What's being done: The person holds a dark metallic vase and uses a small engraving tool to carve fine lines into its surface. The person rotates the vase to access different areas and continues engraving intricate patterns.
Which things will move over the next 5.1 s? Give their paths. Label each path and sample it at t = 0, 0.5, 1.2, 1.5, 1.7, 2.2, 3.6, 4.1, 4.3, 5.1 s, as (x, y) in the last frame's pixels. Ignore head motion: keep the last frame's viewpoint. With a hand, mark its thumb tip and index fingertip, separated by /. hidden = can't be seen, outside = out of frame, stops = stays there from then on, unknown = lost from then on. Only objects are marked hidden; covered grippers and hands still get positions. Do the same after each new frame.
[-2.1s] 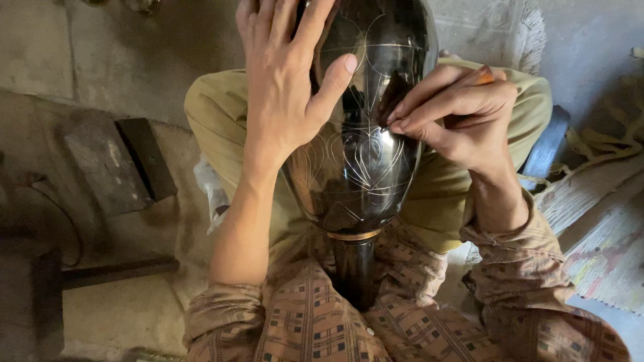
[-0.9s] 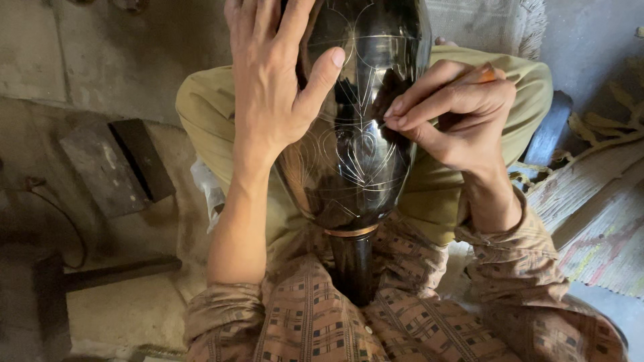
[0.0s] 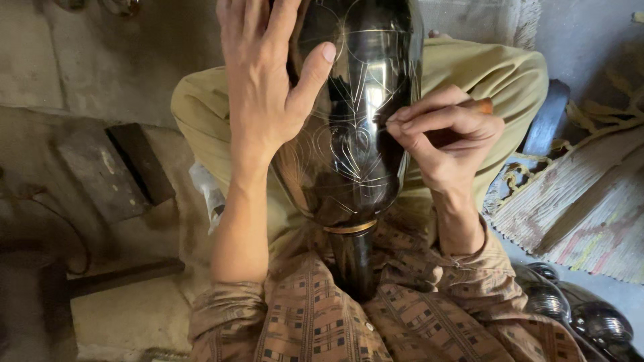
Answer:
wooden-handled engraving tool: (441, 115) (441, 127) (440, 144) (440, 146) (436, 156) (433, 161) (426, 174) (420, 183) (419, 183) (464, 119)
right hand: (396, 126)/(406, 128) (397, 134)/(408, 137) (397, 138)/(409, 145) (400, 138)/(411, 143) (396, 144)/(406, 151) (395, 149)/(406, 158) (385, 167)/(396, 175) (375, 170)/(385, 181) (372, 170)/(385, 181) (456, 124)/(449, 119)

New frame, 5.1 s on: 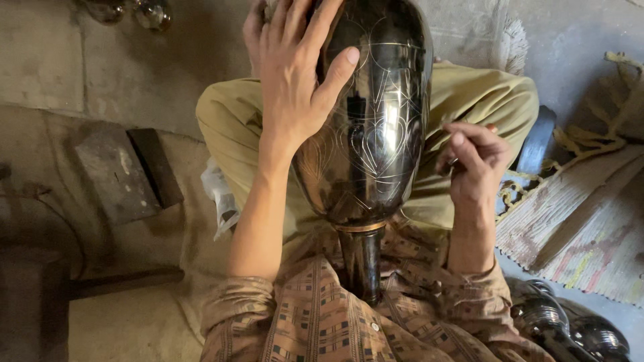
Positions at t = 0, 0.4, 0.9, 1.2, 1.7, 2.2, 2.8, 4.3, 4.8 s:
dark engraved metal vase: (359, 123) (360, 120) (355, 123) (356, 118) (363, 109) (359, 106) (357, 105) (351, 106) (349, 107)
wooden-handled engraving tool: (465, 129) (463, 106) (460, 77) (462, 89) (447, 128) (413, 128) (413, 129) (405, 129) (406, 128)
left hand: (356, 50)/outside (341, 51)/outside (276, 78)/(265, 10) (284, 71)/(277, 15) (340, 63)/(308, 8) (338, 61)/(304, 5) (338, 59)/(302, 8) (335, 59)/(297, 10) (332, 64)/(295, 11)
right hand: (458, 133)/(451, 128) (438, 53)/(414, 77) (426, 77)/(446, 58) (431, 95)/(443, 68) (419, 131)/(449, 94) (381, 127)/(389, 113) (379, 121)/(381, 118) (372, 121)/(373, 120) (372, 122)/(373, 120)

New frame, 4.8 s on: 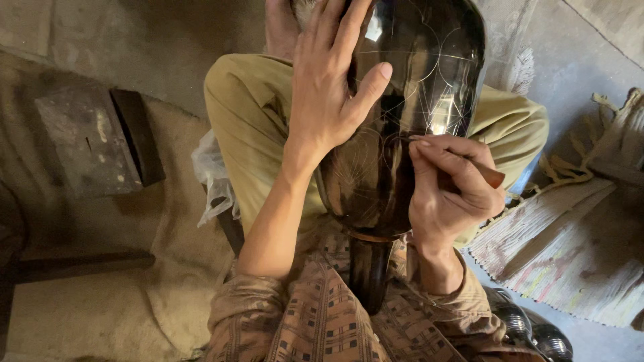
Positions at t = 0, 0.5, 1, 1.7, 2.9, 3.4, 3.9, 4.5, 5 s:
wooden-handled engraving tool: (454, 159) (452, 156) (449, 154) (450, 147) (442, 148) (443, 150) (445, 152) (452, 156) (453, 160)
left hand: (384, 70)/outside (388, 66)/(358, 0) (388, 66)/(357, 3) (386, 65)/(356, 1) (371, 68)/(358, 20) (369, 67)/(357, 21) (368, 68)/(354, 23) stops
right hand: (415, 144)/(422, 143) (411, 146)/(418, 145) (411, 150)/(413, 150) (415, 154)/(415, 159) (406, 155)/(405, 164) (408, 160)/(407, 167) (420, 159)/(412, 173) (427, 172)/(420, 184) (428, 173)/(422, 185)

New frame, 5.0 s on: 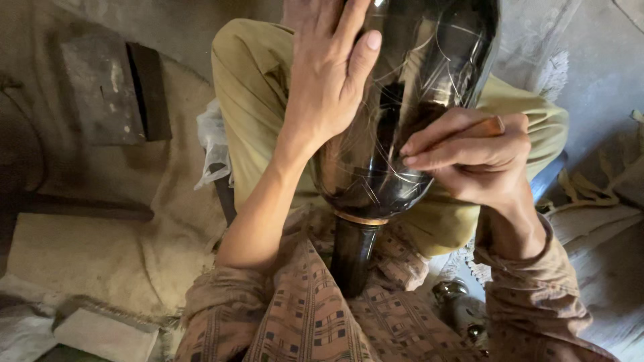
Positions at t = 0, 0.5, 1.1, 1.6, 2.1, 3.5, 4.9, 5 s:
dark engraved metal vase: (394, 100) (393, 99) (393, 102) (394, 101) (396, 103) (414, 107) (420, 106) (420, 106)
wooden-handled engraving tool: (454, 140) (450, 139) (451, 142) (455, 143) (463, 143) (508, 120) (497, 146) (498, 146)
right hand: (428, 152)/(419, 163) (416, 153)/(413, 156) (422, 155)/(417, 160) (433, 162)/(422, 167) (434, 156)/(436, 165) (464, 119)/(471, 124) (457, 137)/(468, 140) (459, 137)/(468, 141)

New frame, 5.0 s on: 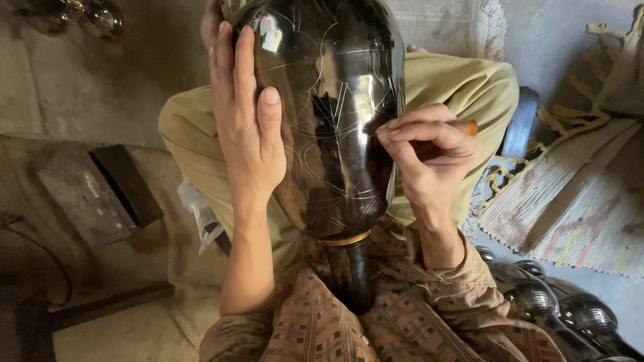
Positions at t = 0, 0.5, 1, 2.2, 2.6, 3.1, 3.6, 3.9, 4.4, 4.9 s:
wooden-handled engraving tool: (426, 131) (426, 140) (425, 148) (422, 166) (418, 173) (416, 177) (417, 179) (411, 186) stops
left hand: (266, 93)/(248, 41) (267, 91)/(247, 41) (269, 91)/(249, 42) (272, 86)/(250, 38) stops
right hand: (387, 134)/(394, 137) (388, 139)/(396, 144) (388, 143)/(396, 146) (384, 157)/(393, 165) (380, 165)/(389, 173) (378, 167)/(387, 175) (379, 170)/(388, 177) (372, 178)/(380, 186) stops

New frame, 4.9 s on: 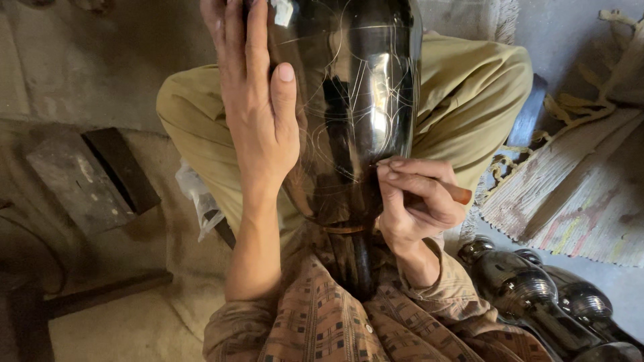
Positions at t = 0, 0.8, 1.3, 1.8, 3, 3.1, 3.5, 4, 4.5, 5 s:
dark engraved metal vase: (344, 109) (342, 109) (342, 108) (340, 111) (328, 108) stops
wooden-handled engraving tool: (423, 181) (416, 188) (414, 188) (419, 179) (414, 138) (414, 141) (414, 143) (413, 140) (408, 141) (404, 139)
right hand: (384, 169)/(391, 177) (374, 173)/(383, 181) (371, 176)/(380, 183) (381, 177)/(389, 186) (374, 130)/(384, 123) (373, 132)/(381, 129) (372, 131)/(379, 131) (373, 131)/(378, 131) (365, 132)/(372, 132) (365, 135)/(367, 136)

